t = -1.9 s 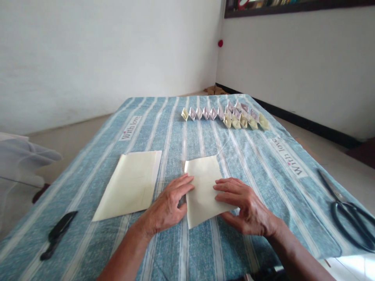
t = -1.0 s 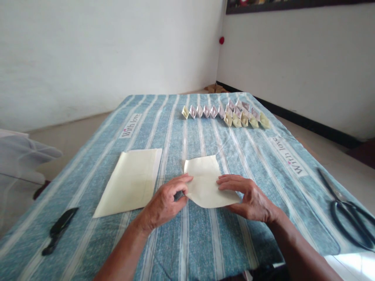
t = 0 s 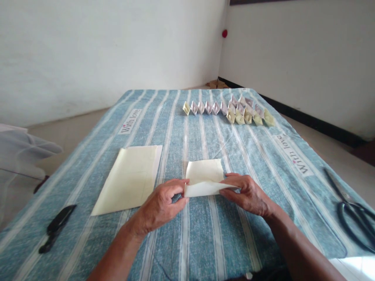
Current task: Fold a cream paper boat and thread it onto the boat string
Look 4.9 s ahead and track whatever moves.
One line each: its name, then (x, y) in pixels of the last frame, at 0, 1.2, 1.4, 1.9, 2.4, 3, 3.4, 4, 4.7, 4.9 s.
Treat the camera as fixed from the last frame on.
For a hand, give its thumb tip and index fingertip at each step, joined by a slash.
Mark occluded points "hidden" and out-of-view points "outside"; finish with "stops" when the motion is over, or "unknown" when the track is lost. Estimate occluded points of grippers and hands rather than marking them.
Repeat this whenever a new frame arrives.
small cream paper sheet: (207, 180) (204, 175) stops
left hand: (185, 197)/(189, 198) (185, 181)/(191, 177) (187, 180)/(192, 183) (188, 180)/(191, 187) (186, 178)/(193, 177) (185, 178)/(192, 171) stops
right hand: (220, 192)/(222, 201) (217, 173)/(217, 162) (218, 172)/(219, 160) (207, 184)/(203, 180) (205, 183)/(202, 179) (203, 185)/(200, 179) (202, 185)/(199, 178) (202, 185)/(199, 176) unknown

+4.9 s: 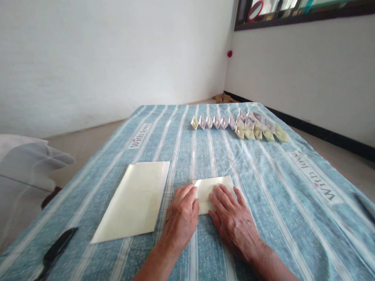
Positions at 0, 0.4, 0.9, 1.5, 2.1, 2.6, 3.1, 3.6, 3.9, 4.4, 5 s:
left hand: (193, 197)/(200, 188) (193, 197)/(201, 190) (193, 196)/(200, 189) (192, 196)/(200, 187) (193, 196)/(199, 187) (193, 195)/(199, 187) (191, 194)/(193, 190) (210, 207)/(216, 195) (203, 201)/(208, 192) (200, 199)/(202, 190) (201, 200)/(201, 189)

